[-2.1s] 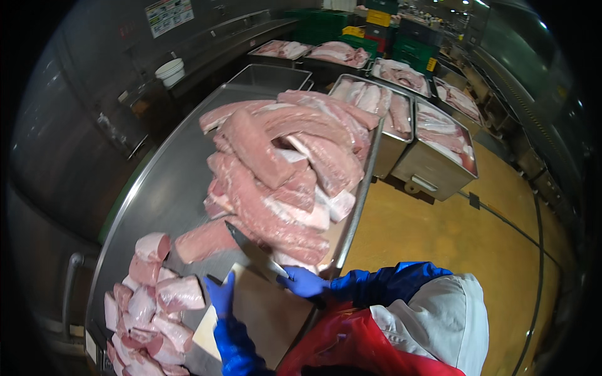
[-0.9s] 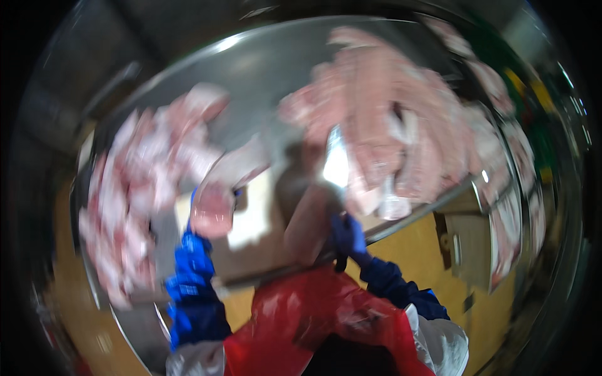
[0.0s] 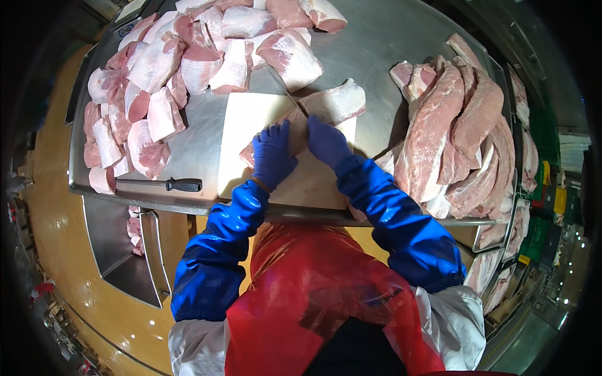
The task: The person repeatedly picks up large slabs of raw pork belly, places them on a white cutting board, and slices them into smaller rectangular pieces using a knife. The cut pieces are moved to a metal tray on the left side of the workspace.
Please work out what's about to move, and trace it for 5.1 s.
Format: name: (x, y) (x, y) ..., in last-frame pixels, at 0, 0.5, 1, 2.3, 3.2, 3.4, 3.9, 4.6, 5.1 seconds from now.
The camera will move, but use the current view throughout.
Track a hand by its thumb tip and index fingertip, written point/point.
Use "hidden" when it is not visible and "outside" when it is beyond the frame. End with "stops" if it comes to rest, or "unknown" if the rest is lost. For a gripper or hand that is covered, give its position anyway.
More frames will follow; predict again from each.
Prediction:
large black-handled knife: (295, 102) (371, 97) (242, 17) (348, 129) (264, 164) (252, 134) (333, 204) (341, 48) outside
short pork slab: (303, 120) (318, 108) (194, 53) hidden hidden hidden hidden hidden hidden
long pork slab: (428, 132) (428, 132) (428, 132) (280, 140) (269, 152) (273, 144) (288, 138) hidden hidden
pink pork chunk: hidden hidden hidden hidden (313, 104) (313, 104) (313, 104) (321, 92) (289, 10)
left hand: (293, 153)/(284, 121) (311, 98)/(316, 101) (199, 36)/(196, 35) (278, 185)/(273, 148) (246, 192)/(222, 167) (252, 183)/(233, 160) (244, 123)/(254, 123) (221, 73)/(229, 75) (292, 37)/(290, 31)
right hand: (317, 140)/(316, 131) (366, 112)/(362, 111) (258, 33)/(258, 36) (354, 153)/(357, 150) (311, 198)/(311, 181) (273, 170)/(275, 159) (337, 225)/(339, 220) (337, 65)/(332, 64) outside

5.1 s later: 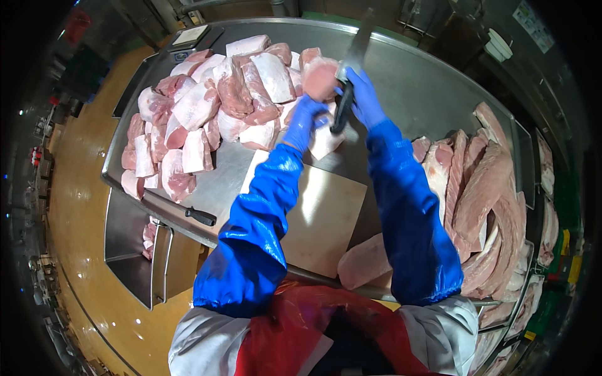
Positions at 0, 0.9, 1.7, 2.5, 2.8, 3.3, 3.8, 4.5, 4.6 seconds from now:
large black-handled knife: (352, 68) (368, 219) (373, 243) (450, 264) (462, 250) (411, 226) (371, 237) (362, 219) (365, 230)
long fat-covered pork slab: (437, 179) (437, 179) (437, 179) (437, 179) (436, 207) (338, 230) (282, 219) stops
pink pork chunk: (321, 79) (373, 127) stops
marbled pork chunk: hidden (272, 213) (285, 233) hidden hidden (227, 89) (231, 77) (259, 190) (265, 190)
left hand: (320, 106)/(320, 99) (258, 212)/(268, 202) (292, 217)/(278, 182) (359, 213)/(371, 210) (433, 213)/(439, 219) (355, 202)/(361, 202) (261, 88)/(232, 73) (275, 181)/(281, 174) (279, 172)/(287, 166)
right hand: (349, 71)/(345, 69) (357, 233)/(355, 230) (366, 252)/(364, 246) (434, 272)/(436, 268) (446, 261)/(450, 254) (401, 245)/(392, 238) (362, 248)/(359, 244) (353, 234)/(351, 230) (354, 243)/(356, 238)

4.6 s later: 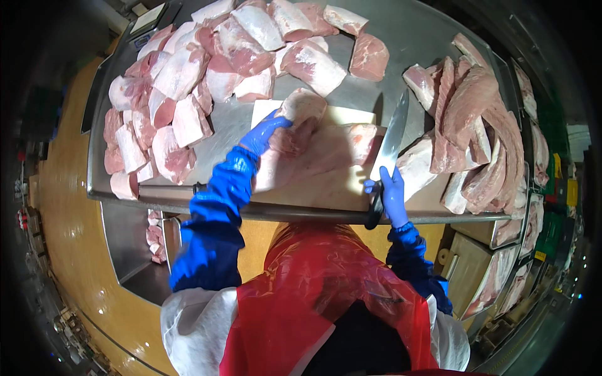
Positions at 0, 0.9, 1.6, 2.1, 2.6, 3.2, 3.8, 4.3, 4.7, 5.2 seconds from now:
large black-handled knife: (388, 152) (343, 151) (339, 135) (382, 213) (411, 197) (285, 161) (292, 164) (341, 208) (344, 99) (430, 172)
long fat-covered pork slab: (318, 155) (317, 152) (327, 146) (309, 152) (309, 152) (284, 159) (295, 156) (310, 147) (319, 118) hidden
pork end chunk: hidden hidden (369, 142) (369, 142) (328, 53) hidden hidden hidden hidden hidden
left hand: (291, 112)/(294, 107) (314, 167)/(309, 132) (319, 162)/(319, 138) (343, 156)/(351, 130) (328, 81)/(324, 61) (267, 185)/(262, 147) (270, 186)/(267, 148) (280, 129)/(285, 107) (297, 100)/(301, 90) (411, 169)/(412, 158)
right hand: (382, 167)/(380, 163) (350, 191)/(355, 187) (342, 175)/(343, 165) (384, 244)/(387, 245) (400, 218)/(401, 218) (300, 201)/(303, 191) (304, 198)/(306, 189) (335, 232)/(339, 229) (338, 110)/(335, 101) (418, 192)/(425, 183)

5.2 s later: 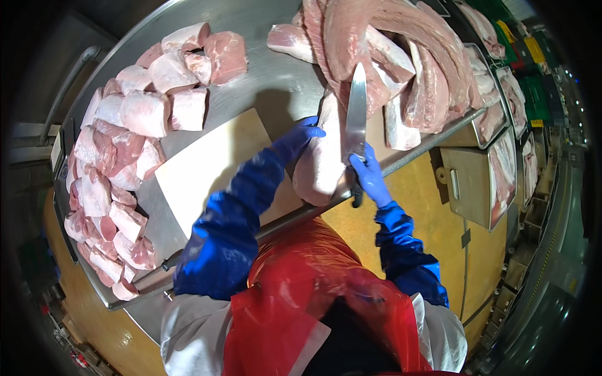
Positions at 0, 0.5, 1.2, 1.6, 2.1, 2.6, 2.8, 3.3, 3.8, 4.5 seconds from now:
large black-handled knife: (356, 127) (246, 149) (233, 182) (289, 213) (202, 217) (278, 234) (245, 180) (267, 110) (128, 72) (155, 78)
long fat-covered pork slab: (323, 150) (233, 196) (220, 198) (205, 213) (215, 208) (218, 198) (222, 199) hidden hidden hidden
fat-capped pork end chunk: hidden hidden hidden (249, 157) (249, 157) (249, 157) (249, 157) (249, 157) (117, 118) (105, 109)
left hand: (328, 138)/(330, 123) (215, 196)/(222, 185) (230, 224)/(209, 194) (210, 242)/(173, 218) (213, 249)/(187, 224) (179, 199)/(175, 182) (204, 196)/(218, 192) (188, 178)/(196, 170) (112, 136)/(101, 136) (128, 135)/(104, 155)
right hand: (352, 156)/(357, 141) (256, 188)/(253, 176) (260, 209)/(261, 200) (315, 236)/(317, 233) (231, 243)/(226, 231) (293, 261)/(295, 253) (248, 204)/(246, 196) (274, 128)/(270, 117) (128, 84)/(129, 80) (146, 109)/(161, 92)

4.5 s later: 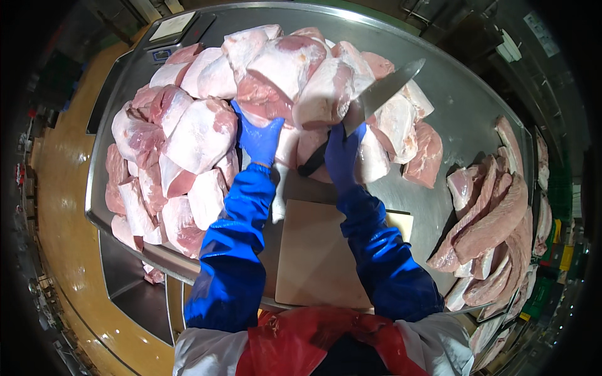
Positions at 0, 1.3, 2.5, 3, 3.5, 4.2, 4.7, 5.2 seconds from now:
large black-handled knife: (365, 105) (383, 109) (484, 260) (407, 272) (361, 230) (306, 280) (310, 302) (415, 275)
long pork slab: (494, 224) (494, 224) (415, 228) (349, 255) (348, 246) (333, 251) (338, 247) (338, 247)
left hand: (286, 119)/(235, 104) (246, 65)/(211, 70) (403, 248)/(402, 238) (307, 268)/(309, 236) (344, 270)/(344, 243) (276, 278)/(276, 266) (245, 241)/(249, 223) (256, 281)/(250, 260)
right hand: (335, 124)/(352, 119) (363, 133)/(361, 133) (479, 268)/(475, 265) (395, 293)/(395, 288) (358, 269)/(362, 259) (309, 313)/(314, 301) (315, 327)/(320, 325) (401, 284)/(399, 283)

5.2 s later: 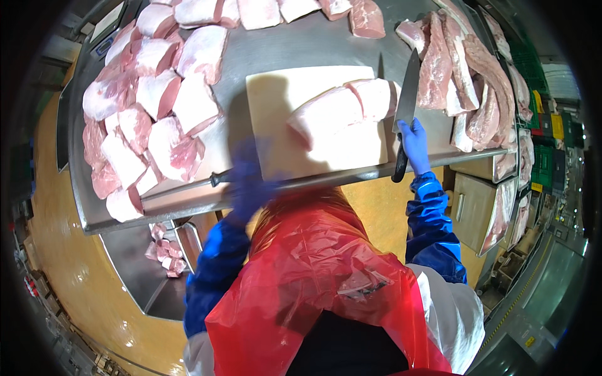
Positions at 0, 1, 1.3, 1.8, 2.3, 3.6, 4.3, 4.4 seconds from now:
large black-handled knife: (406, 108) outside (408, 32) (436, 66) (401, 78) (300, 123) (337, 103) (331, 102)
long pork slab: (325, 117) (186, 71) hidden hidden hidden hidden hidden hidden
long pork slab: (435, 64) (435, 64) (435, 64) (422, 56) (352, 90) (314, 121) (302, 141) (302, 140)
left hand: (258, 171)/(244, 147) (207, 64)/(200, 50) (267, 50)/(270, 47) (409, 68)/(407, 68) (326, 123)/(333, 110) (295, 176)/(265, 135) (287, 144)/(277, 123) (290, 141)/(285, 123)
right hand: (398, 121)/(396, 123) outside/(253, 4) (398, 44)/(397, 37) (432, 74)/(431, 69) (403, 92)/(399, 93) (332, 154)/(337, 150) (339, 121)/(335, 118) (332, 116)/(327, 114)

